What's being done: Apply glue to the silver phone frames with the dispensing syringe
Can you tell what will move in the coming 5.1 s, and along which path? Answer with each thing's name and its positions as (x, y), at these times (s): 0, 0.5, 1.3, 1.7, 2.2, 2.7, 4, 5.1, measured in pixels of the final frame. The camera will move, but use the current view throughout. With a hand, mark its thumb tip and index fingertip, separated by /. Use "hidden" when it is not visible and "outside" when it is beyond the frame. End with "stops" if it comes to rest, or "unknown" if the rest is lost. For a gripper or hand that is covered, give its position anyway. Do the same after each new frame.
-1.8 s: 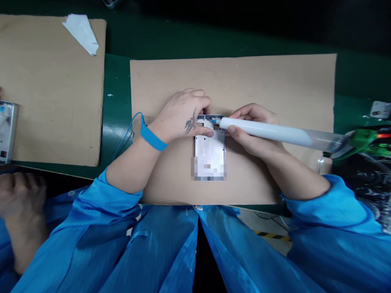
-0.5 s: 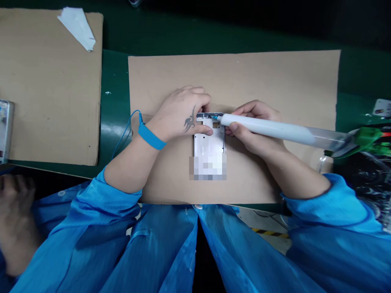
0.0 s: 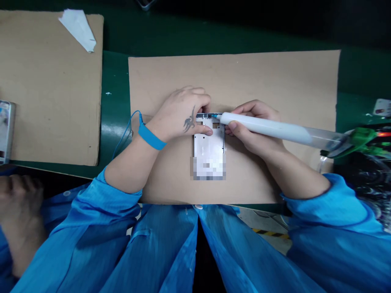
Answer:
white glue dispensing syringe: (282, 131) (277, 132) (262, 158) (325, 95) (365, 65) (373, 54) (235, 65) (327, 48)
silver phone frame: hidden hidden outside outside outside outside (221, 24) (279, 31)
left hand: (212, 134)/(206, 118) (211, 136)/(206, 118) (203, 94)/(197, 86) (191, 98)/(189, 80) (193, 100)/(188, 82) (209, 132)/(205, 94) (209, 130)/(207, 99) (200, 107)/(199, 81)
right hand: (224, 123)/(231, 116) (220, 128)/(228, 117) (223, 146)/(221, 122) (301, 75)/(319, 54) (353, 66)/outside (354, 52)/outside (215, 61)/(239, 29) (277, 58)/(329, 36)

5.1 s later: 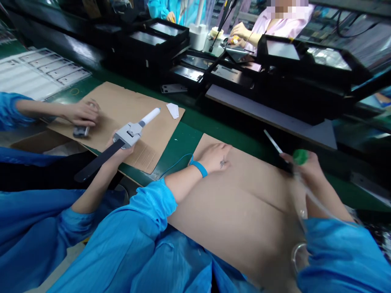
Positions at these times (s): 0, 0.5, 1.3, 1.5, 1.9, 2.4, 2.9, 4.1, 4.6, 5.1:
white glue dispensing syringe: (300, 157) (254, 181) (296, 176) (295, 176) (296, 175) (297, 180) (288, 182) (281, 184) stops
silver phone frame: (274, 143) (246, 171) (249, 173) (246, 172) (247, 170) (247, 170) (248, 174) stops
left hand: (228, 162)/(230, 148) (226, 159)/(226, 152) (233, 163)/(230, 152) (234, 166)/(230, 154) (235, 170)/(230, 154) (236, 172)/(231, 156) (235, 180)/(229, 164) stops
right hand: (275, 153)/(300, 153) (238, 176)/(242, 163) (268, 157)/(259, 159) (266, 157)/(259, 159) (266, 157)/(260, 160) (269, 160)/(263, 159) (254, 169)/(251, 167) (240, 171)/(244, 169) stops

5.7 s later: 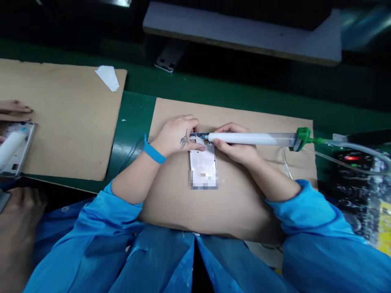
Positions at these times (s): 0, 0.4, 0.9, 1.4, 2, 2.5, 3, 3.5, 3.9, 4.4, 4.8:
white glue dispensing syringe: (254, 139) (256, 141) (261, 139) (262, 140) (262, 140) (259, 141) (256, 142) (258, 141) (258, 141) (260, 141) (254, 149)
silver phone frame: (203, 160) (204, 162) (205, 160) (205, 161) (204, 162) (204, 162) (204, 161) (204, 161) (203, 161) (203, 161) (200, 147)
left hand: (206, 154)/(194, 137) (207, 154)/(195, 136) (208, 153)/(197, 137) (209, 152)/(198, 138) (207, 153)/(198, 138) (205, 153)/(198, 138) (206, 154)/(199, 137) (206, 153)/(198, 139) (206, 152)/(199, 140) (206, 153)/(198, 140) (198, 130)/(196, 115)
right hand: (209, 142)/(215, 138) (210, 142)/(216, 138) (210, 142)/(219, 138) (211, 141)/(219, 136) (212, 140)/(219, 136) (213, 140)/(219, 135) (211, 141)/(217, 136) (213, 140)/(221, 135) (213, 141)/(221, 136) (215, 141)/(222, 136) (225, 135)/(228, 122)

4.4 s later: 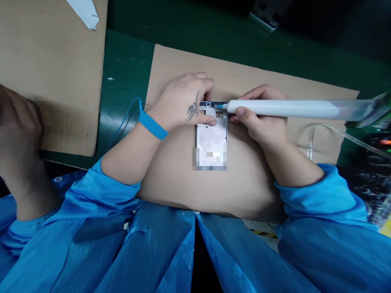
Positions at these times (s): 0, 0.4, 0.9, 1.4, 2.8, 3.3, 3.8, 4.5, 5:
white glue dispensing syringe: (299, 108) (288, 121) (289, 94) (256, 96) hidden hidden (272, 103) (289, 108) (290, 113)
silver phone frame: (212, 135) (210, 116) (263, 65) outside hidden hidden hidden hidden hidden
silver phone frame: (269, 12) (269, 12) (269, 12) (269, 12) hidden (206, 164) (220, 155) (230, 134) (224, 135)
left hand: (214, 126)/(206, 107) (208, 94)/(208, 70) (185, 73)/(191, 66) (186, 70)/(188, 69) (199, 103)/(204, 101) (214, 117)/(214, 124) (214, 117)/(201, 97) (216, 122)/(208, 101) (217, 124)/(210, 103)
right hand: (232, 108)/(240, 104) (249, 98)/(256, 79) (269, 73)/(284, 54) (267, 66)/(277, 45) unknown

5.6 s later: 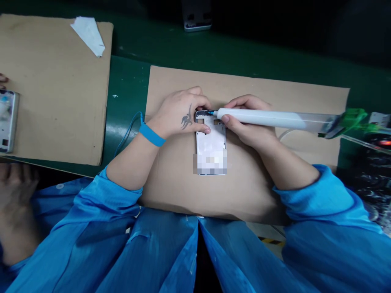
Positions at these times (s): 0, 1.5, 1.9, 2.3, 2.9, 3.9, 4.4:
white glue dispensing syringe: (279, 120) (283, 119) (283, 119) (284, 118) (286, 116) (286, 114) (281, 115)

